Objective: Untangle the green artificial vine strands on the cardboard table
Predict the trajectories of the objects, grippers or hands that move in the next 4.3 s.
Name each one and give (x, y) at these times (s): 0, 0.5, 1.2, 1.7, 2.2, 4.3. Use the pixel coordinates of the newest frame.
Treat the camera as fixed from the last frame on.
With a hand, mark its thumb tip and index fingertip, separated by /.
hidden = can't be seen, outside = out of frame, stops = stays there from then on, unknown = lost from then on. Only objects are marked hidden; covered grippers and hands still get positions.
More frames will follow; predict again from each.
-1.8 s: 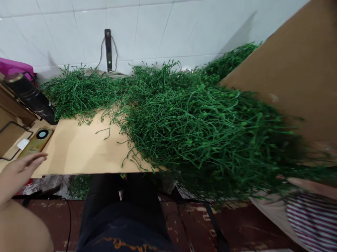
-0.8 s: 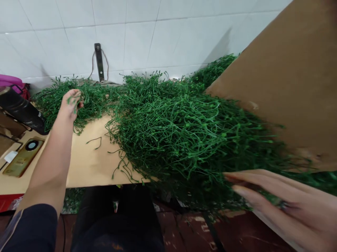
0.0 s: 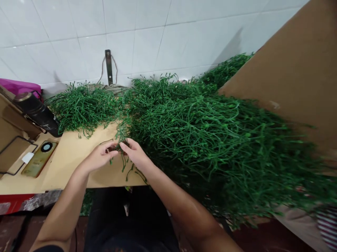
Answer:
small bunch of green vine strands: (121, 143) (108, 151) (113, 135) (116, 139) stops
tangled clump of green vines: (153, 91) (153, 91) (153, 91) (153, 91) (145, 89) (122, 79)
left hand: (119, 151)/(118, 147) (105, 133)/(104, 137) (109, 120)/(108, 124) (117, 122)/(114, 127) stops
right hand: (118, 142)/(121, 146) (110, 162)/(109, 157) (116, 125)/(121, 123) (149, 82)/(163, 79) (147, 89)/(155, 83) (147, 68)/(149, 68)

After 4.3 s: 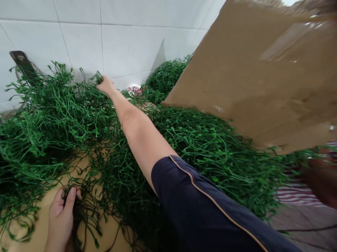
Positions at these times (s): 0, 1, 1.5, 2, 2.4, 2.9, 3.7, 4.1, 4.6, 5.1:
small bunch of green vine strands: (87, 210) (82, 219) (83, 218) (83, 211) (82, 215) (81, 218) (81, 215) (79, 215) (78, 223) outside
tangled clump of green vines: (66, 102) (58, 119) (46, 122) (52, 127) (59, 133) stops
left hand: (77, 189)/(74, 191) (76, 190)/(75, 193) (77, 185)/(76, 191) (75, 185)/(74, 190) (75, 186)/(72, 191) (75, 186)/(73, 191) (75, 185)/(72, 189) (72, 187)/(70, 189) (66, 196)/(68, 201) (71, 246)/(84, 243)
right hand: (96, 85)/(97, 84) (62, 98)/(81, 77) (37, 110)/(66, 111) unknown

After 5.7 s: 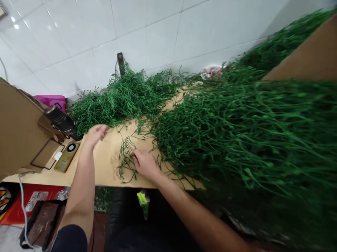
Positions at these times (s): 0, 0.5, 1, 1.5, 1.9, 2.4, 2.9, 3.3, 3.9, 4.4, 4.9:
small bunch of green vine strands: (127, 157) (129, 159) (129, 158) (127, 155) (125, 159) (125, 159) (130, 164) (126, 158) (132, 156) (132, 161) (134, 158)
wide tangled clump of green vines: (92, 109) (93, 108) (104, 96) (119, 81) (120, 75) (116, 112) stops
left hand: (108, 126)/(106, 128) (94, 114)/(86, 113) unknown
right hand: (136, 155)/(134, 157) (138, 156)/(135, 160) (139, 160)/(135, 161) (138, 162)/(135, 160) (136, 159)/(133, 158) (134, 159)/(133, 157) (132, 162)/(132, 159) (135, 158)/(134, 156) (143, 154)/(141, 151) (139, 142)/(141, 141) (145, 147)/(149, 153)

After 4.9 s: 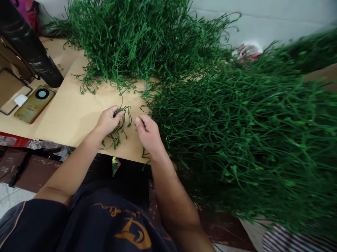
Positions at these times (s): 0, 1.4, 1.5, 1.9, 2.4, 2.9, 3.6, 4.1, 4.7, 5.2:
small bunch of green vine strands: (118, 126) (116, 126) (116, 127) (116, 127) (117, 130) (120, 133) (118, 131) (113, 124) (117, 131) (117, 131)
left hand: (123, 113)/(120, 117) (121, 109)/(119, 114) (121, 109)/(120, 114) (125, 112)/(120, 118) (129, 111)/(119, 119) (132, 116)/(126, 120) (127, 108)/(122, 113) (117, 97)/(114, 104) (130, 107)/(123, 113) (128, 108)/(124, 112)
right hand: (136, 118)/(138, 125) outside/(257, 99) (197, 116)/(165, 102) (131, 113)/(130, 113) (130, 112)/(129, 115) (132, 110)/(134, 114) (131, 114)/(135, 120) (162, 150)/(152, 151) (124, 120)/(130, 113) (127, 121)/(131, 130)

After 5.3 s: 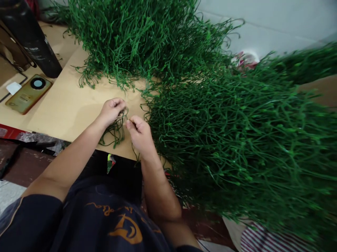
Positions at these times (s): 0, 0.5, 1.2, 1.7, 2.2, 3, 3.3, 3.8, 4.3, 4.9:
small bunch of green vine strands: (116, 128) (116, 122) (118, 125) (117, 122) (120, 124) (120, 124) (119, 123) (128, 123) (125, 124) (124, 126)
left hand: (123, 100)/(121, 104) (122, 95)/(118, 101) (128, 100)/(125, 104) (119, 90)/(116, 96) (128, 96)/(124, 101) (126, 98)/(121, 90) (119, 95)/(112, 87) (130, 92)/(133, 100) (142, 98)/(134, 105) (142, 98)/(130, 110)
right hand: (123, 125)/(129, 134) outside/(324, 119) (129, 112)/(129, 122) (127, 140)/(127, 152) unknown

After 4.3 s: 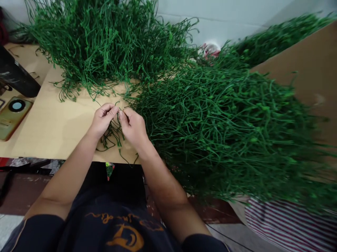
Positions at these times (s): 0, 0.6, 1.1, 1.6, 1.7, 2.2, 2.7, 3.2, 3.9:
left hand: (121, 107)/(117, 113) (122, 106)/(114, 118) (113, 106)/(111, 115) (120, 107)/(116, 118) (120, 105)/(114, 119) (95, 95)/(96, 106) (109, 96)/(109, 107) (111, 96)/(111, 110) (107, 99)/(105, 111)
right hand: (120, 112)/(122, 122) (119, 117)/(119, 124) (114, 120)/(118, 128) (128, 109)/(122, 112) (123, 113)/(118, 120) (148, 113)/(139, 126) (121, 115)/(125, 105) (114, 113)/(115, 121) (109, 122)/(114, 132)

